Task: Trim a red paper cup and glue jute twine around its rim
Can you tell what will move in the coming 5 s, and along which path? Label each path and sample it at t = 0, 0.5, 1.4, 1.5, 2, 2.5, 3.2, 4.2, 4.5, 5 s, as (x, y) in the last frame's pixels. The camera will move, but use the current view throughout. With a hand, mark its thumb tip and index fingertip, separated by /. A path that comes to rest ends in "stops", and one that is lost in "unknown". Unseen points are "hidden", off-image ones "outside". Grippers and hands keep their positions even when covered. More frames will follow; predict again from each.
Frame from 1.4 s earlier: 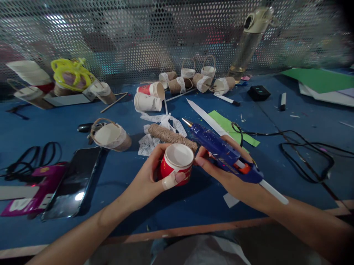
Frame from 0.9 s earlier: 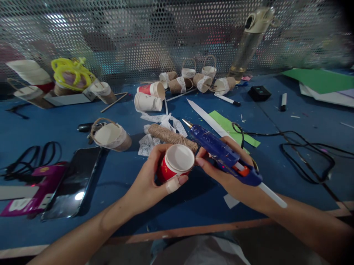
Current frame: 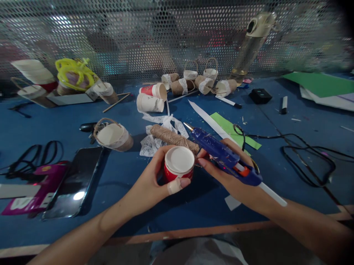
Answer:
red paper cup: (179, 166) (176, 166) (183, 182) (181, 176) (177, 171) (168, 166) (182, 171) stops
blue hot glue gun: (223, 156) (222, 157) (248, 151) (260, 156) (331, 185) (243, 175) (235, 169) (233, 163) (231, 164) (230, 172)
spool of jute twine: (173, 138) (173, 138) (164, 147) (158, 146) (136, 164) (142, 162) stops
left hand: (190, 182)/(180, 152) (173, 170)/(177, 148) (182, 197)/(190, 161) (180, 190)/(187, 158) (172, 184)/(178, 151) (155, 166)/(173, 141) (186, 187)/(182, 155) (187, 186)/(178, 155) stops
right hand: (199, 160)/(203, 157) (201, 164)/(207, 157) (210, 154)/(214, 154) (215, 153)/(218, 154) (234, 163)/(248, 163) (209, 173)/(222, 173) (200, 178)/(214, 168) (200, 171)/(210, 164) (202, 171)/(206, 162) (203, 175)/(214, 170)

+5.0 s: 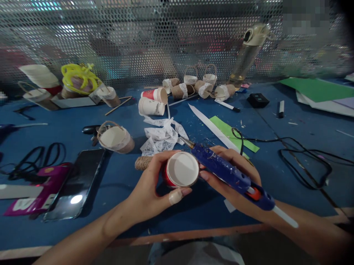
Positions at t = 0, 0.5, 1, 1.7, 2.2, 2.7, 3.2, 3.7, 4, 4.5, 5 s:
red paper cup: (181, 171) (181, 171) (173, 168) (169, 168) (168, 168) (167, 167) (166, 164) stops
blue hot glue gun: (228, 174) (226, 175) (228, 174) (233, 186) (235, 189) (236, 186) (233, 183) (232, 181) (232, 183) (233, 185) (233, 181)
left hand: (188, 189)/(180, 156) (189, 189)/(181, 155) (173, 181)/(172, 150) (160, 175)/(169, 146) (163, 178)/(169, 145) (163, 176)/(168, 144) (163, 173)/(165, 145) (161, 170)/(166, 143) (162, 172)/(166, 144) (162, 170)/(163, 144) (157, 166)/(164, 142)
right hand: (203, 177)/(214, 172) (200, 177)/(215, 171) (202, 176)/(215, 172) (211, 179)/(223, 187) (212, 184)/(229, 185) (213, 178)/(231, 183) (213, 176)/(229, 181) (211, 178)/(228, 179) (211, 183)/(229, 182) (212, 180)/(229, 183) (212, 177)/(230, 180)

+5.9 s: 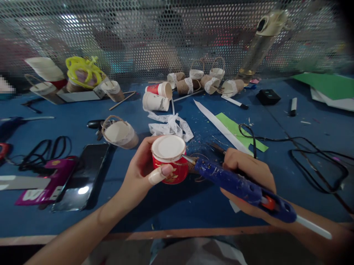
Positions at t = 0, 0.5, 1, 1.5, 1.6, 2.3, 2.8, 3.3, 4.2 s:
red paper cup: (170, 158) (169, 157) (174, 160) (177, 163) (178, 164) (182, 172) (184, 174) (186, 178) (188, 181)
blue hot glue gun: (240, 186) (238, 183) (235, 170) (245, 165) (245, 165) (245, 158) (243, 158) (240, 159) (240, 162)
left hand: (169, 167)/(167, 143) (173, 165)/(166, 140) (181, 170)/(171, 144) (185, 175)/(176, 146) (185, 174)/(177, 147) (180, 175)/(181, 154) (179, 176)/(184, 156) (181, 180)/(187, 159) (182, 183)/(194, 161)
right hand: (219, 179)/(236, 182) (219, 174)/(235, 179) (200, 181)/(209, 156) (204, 174)/(220, 166) (204, 171)/(217, 164) (203, 164)/(216, 165) (204, 167)/(219, 161) (204, 165)/(216, 165) (204, 169)/(214, 165)

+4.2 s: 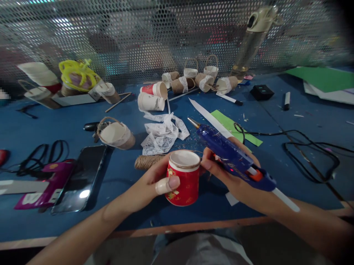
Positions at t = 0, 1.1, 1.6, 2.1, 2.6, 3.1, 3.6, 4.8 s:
red paper cup: (183, 177) (176, 167) (166, 159) (165, 156) stops
blue hot glue gun: (232, 156) (234, 168) (235, 176) (235, 179) stops
left hand: (177, 180)/(189, 158) (173, 171)/(177, 146) (160, 165)/(168, 138) (164, 164)/(163, 136) stops
right hand: (199, 166)/(207, 160) (202, 170)/(212, 168) (211, 175)/(224, 177) (214, 170)/(228, 176) (215, 173)/(230, 177) (215, 177)/(229, 178) (216, 172)/(230, 177) (217, 175)/(230, 175)

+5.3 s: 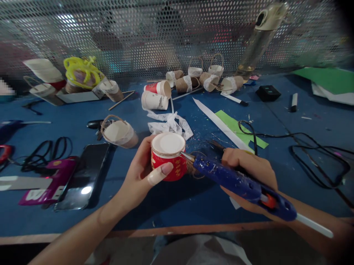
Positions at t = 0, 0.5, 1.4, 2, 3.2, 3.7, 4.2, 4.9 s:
red paper cup: (169, 156) (167, 155) (166, 153) (169, 156) (170, 157) (170, 157) (173, 157) (179, 161)
blue hot glue gun: (240, 184) (239, 180) (237, 184) (240, 184) (233, 187) (230, 191) (236, 179) (241, 164)
left hand: (166, 164)/(164, 140) (169, 163)/(165, 139) (175, 165)/(165, 136) (178, 171)/(168, 138) (172, 167)/(168, 140) (175, 166)/(170, 138) (181, 168)/(174, 140) (187, 174)/(178, 144)
right hand: (221, 177)/(236, 178) (222, 176)/(235, 174) (220, 172)/(233, 176) (220, 174)/(237, 179) (221, 167)/(231, 177) (225, 164)/(232, 181) (199, 185)/(223, 175) (202, 170)/(214, 161)

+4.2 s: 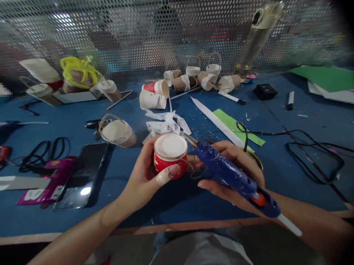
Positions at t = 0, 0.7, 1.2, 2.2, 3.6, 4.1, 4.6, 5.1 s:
red paper cup: (170, 155) (176, 159) (179, 165) (180, 167) (168, 159) (165, 155) stops
blue hot glue gun: (232, 175) (237, 161) (233, 149) (233, 153) (240, 175) (239, 179) stops
left hand: (179, 166)/(172, 139) (185, 171)/(176, 142) (180, 171)/(181, 149) (178, 170)/(183, 150) (164, 164)/(168, 138) (165, 163)/(161, 138) stops
right hand: (196, 182)/(220, 172) (200, 167)/(210, 159) (197, 161)/(203, 161) (199, 160)/(205, 158) (216, 175)/(232, 178) (218, 171)/(234, 175) (221, 173)/(233, 174) (218, 174)/(234, 174)

